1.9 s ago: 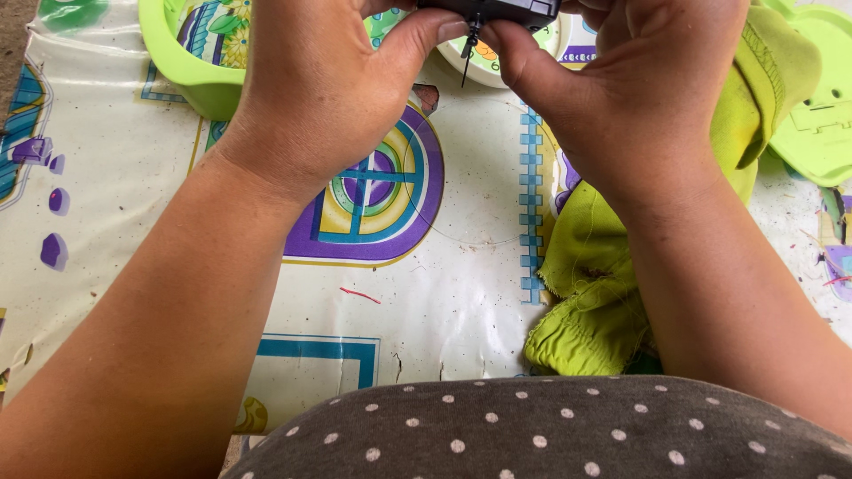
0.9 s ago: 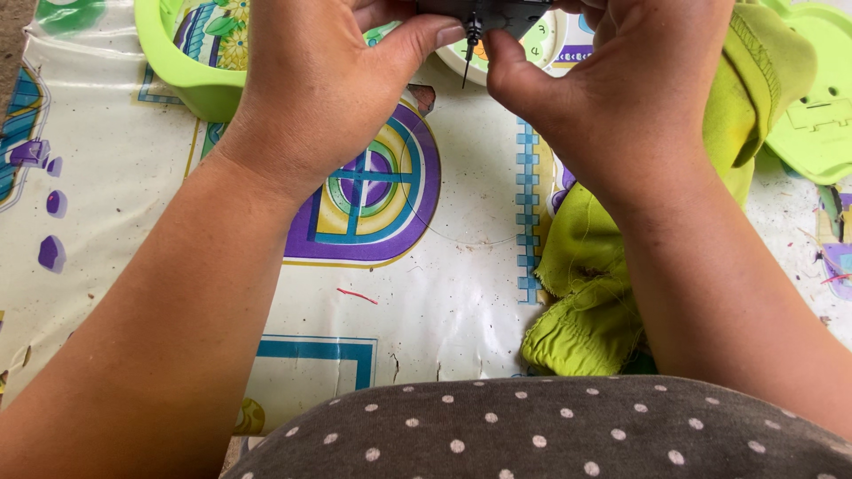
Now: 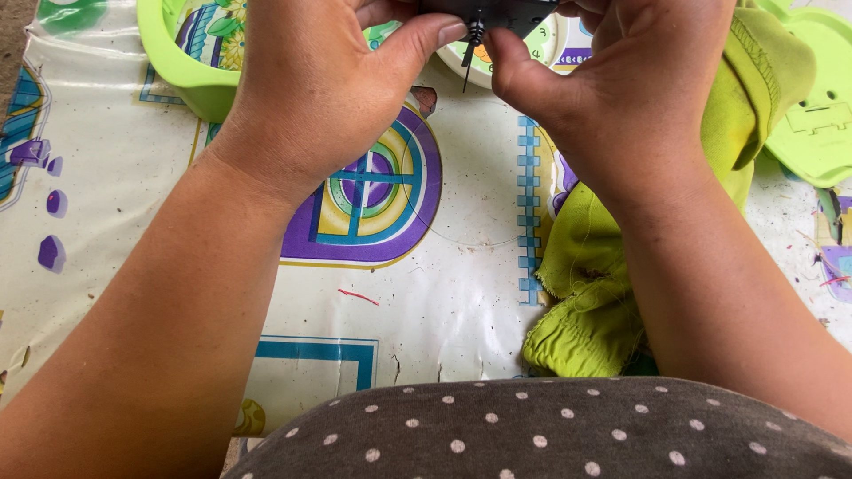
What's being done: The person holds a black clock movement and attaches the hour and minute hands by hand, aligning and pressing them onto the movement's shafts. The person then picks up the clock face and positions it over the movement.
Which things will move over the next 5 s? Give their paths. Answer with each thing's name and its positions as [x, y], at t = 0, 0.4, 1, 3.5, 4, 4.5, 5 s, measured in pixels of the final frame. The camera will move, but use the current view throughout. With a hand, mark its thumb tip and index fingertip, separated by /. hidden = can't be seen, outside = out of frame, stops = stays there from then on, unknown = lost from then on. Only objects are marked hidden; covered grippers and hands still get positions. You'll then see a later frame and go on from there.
right hand: [506, 62]/[537, 13] [506, 55]/[528, 10] [505, 57]/[524, 8] [507, 62]/[544, 6] [514, 61]/[542, 15] [504, 54]/[552, 0] [505, 55]/[541, 13]

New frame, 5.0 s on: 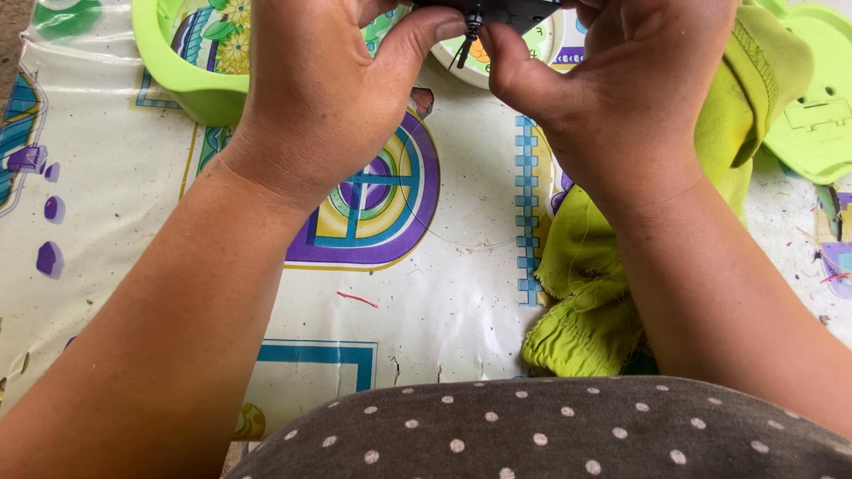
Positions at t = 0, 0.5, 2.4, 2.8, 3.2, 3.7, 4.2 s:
black clock movement with hands: [487, 9] [481, 15] [481, 12] [469, 16] stops
right hand: [500, 56]/[536, 13] [499, 62]/[534, 4] [499, 55]/[530, 3] [497, 63]/[517, 15] [498, 60]/[519, 14] [498, 61]/[515, 18] [490, 46]/[507, 6]

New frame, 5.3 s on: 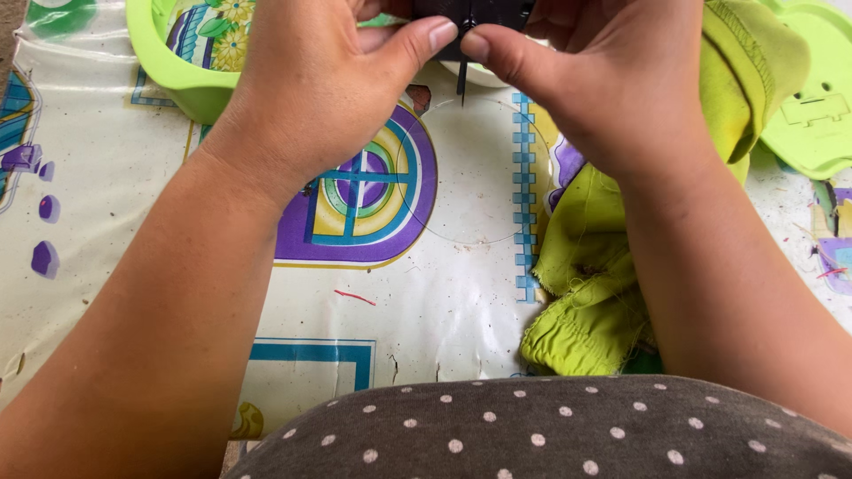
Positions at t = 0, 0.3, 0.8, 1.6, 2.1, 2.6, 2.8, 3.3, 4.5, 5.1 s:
black clock movement with hands: [471, 16] [463, 22] [478, 20] [473, 13] [483, 19] [486, 22] [465, 14] [490, 19] stops
right hand: [491, 39]/outside outside [519, 28]/[503, 34] [515, 8]/[502, 36] [512, 7]/[496, 55] [506, 23]/[491, 25] [509, 29]/[490, 26] [521, 21]/[499, 39] [520, 16]/[498, 34] [515, 17]/[492, 46]

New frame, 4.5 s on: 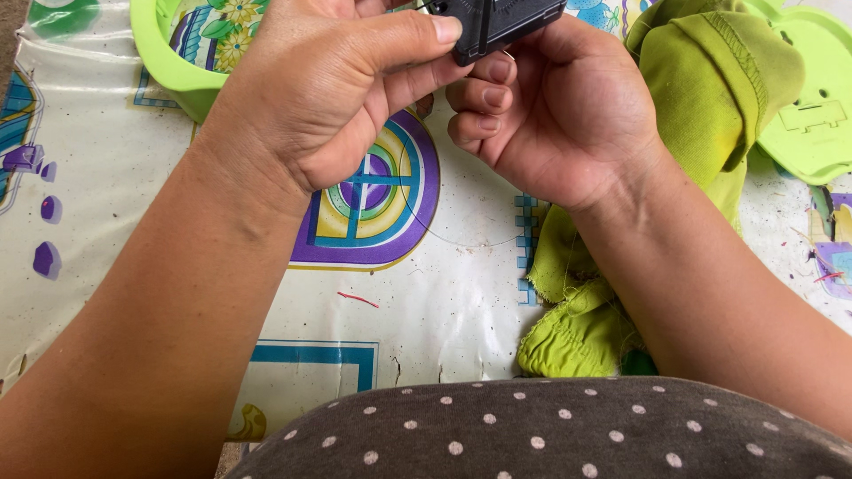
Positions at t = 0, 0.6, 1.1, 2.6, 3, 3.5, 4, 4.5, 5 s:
black clock movement with hands: [495, 16] [493, 16] [494, 17] [492, 20] [490, 16] [489, 17] [484, 19] [478, 12] [478, 5]
left hand: [441, 29]/outside [427, 22]/outside [426, 18]/outside [425, 17]/outside [413, 5]/outside [414, 4]/outside [410, 1]/outside [415, 15]/outside [441, 52]/outside
right hand: [521, 15]/[498, 34] [516, 16]/[493, 47] [519, 9]/[496, 59] [499, 23]/[492, 68] [498, 18]/[483, 59] [503, 22]/[471, 58] [518, 20]/[490, 52] [503, 33]/[492, 56] [504, 25]/[493, 34]

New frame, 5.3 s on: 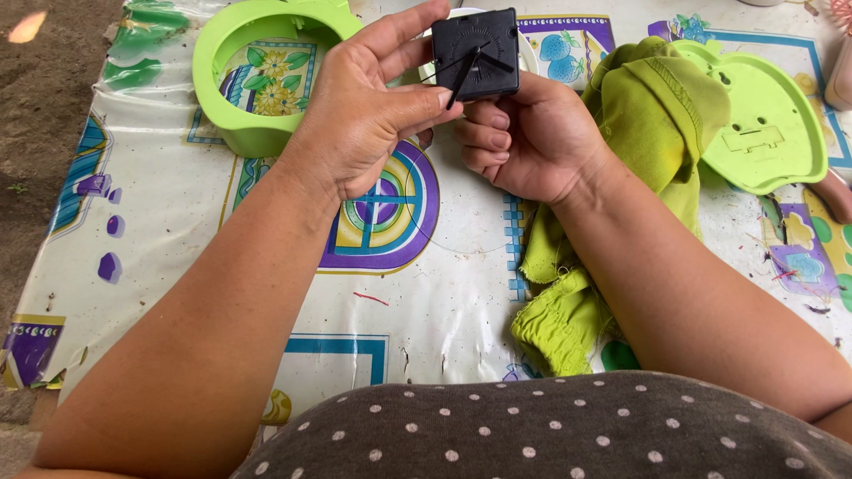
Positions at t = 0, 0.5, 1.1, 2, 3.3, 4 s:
left hand: [450, 99]/[447, 2] [443, 102]/[436, 6] [442, 106]/[438, 14] [443, 105]/[440, 9] [435, 104]/[438, 17] [461, 75]/[447, 43]
right hand: [493, 75]/[502, 108] [488, 77]/[485, 99] [482, 70]/[488, 106] [485, 78]/[490, 108] [490, 56]/[481, 37] [476, 64]/[487, 24]

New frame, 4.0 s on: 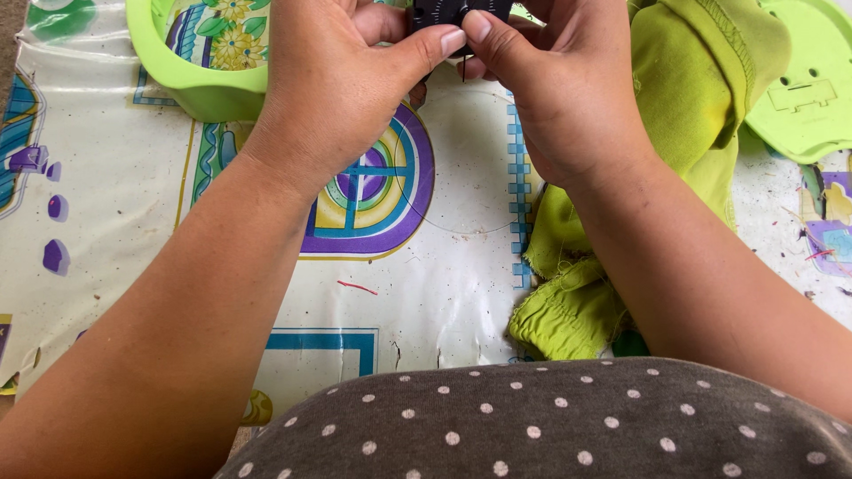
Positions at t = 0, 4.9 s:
black clock movement with hands: [459, 13] [419, 4]
left hand: [454, 35]/outside outside
right hand: [471, 22]/outside outside

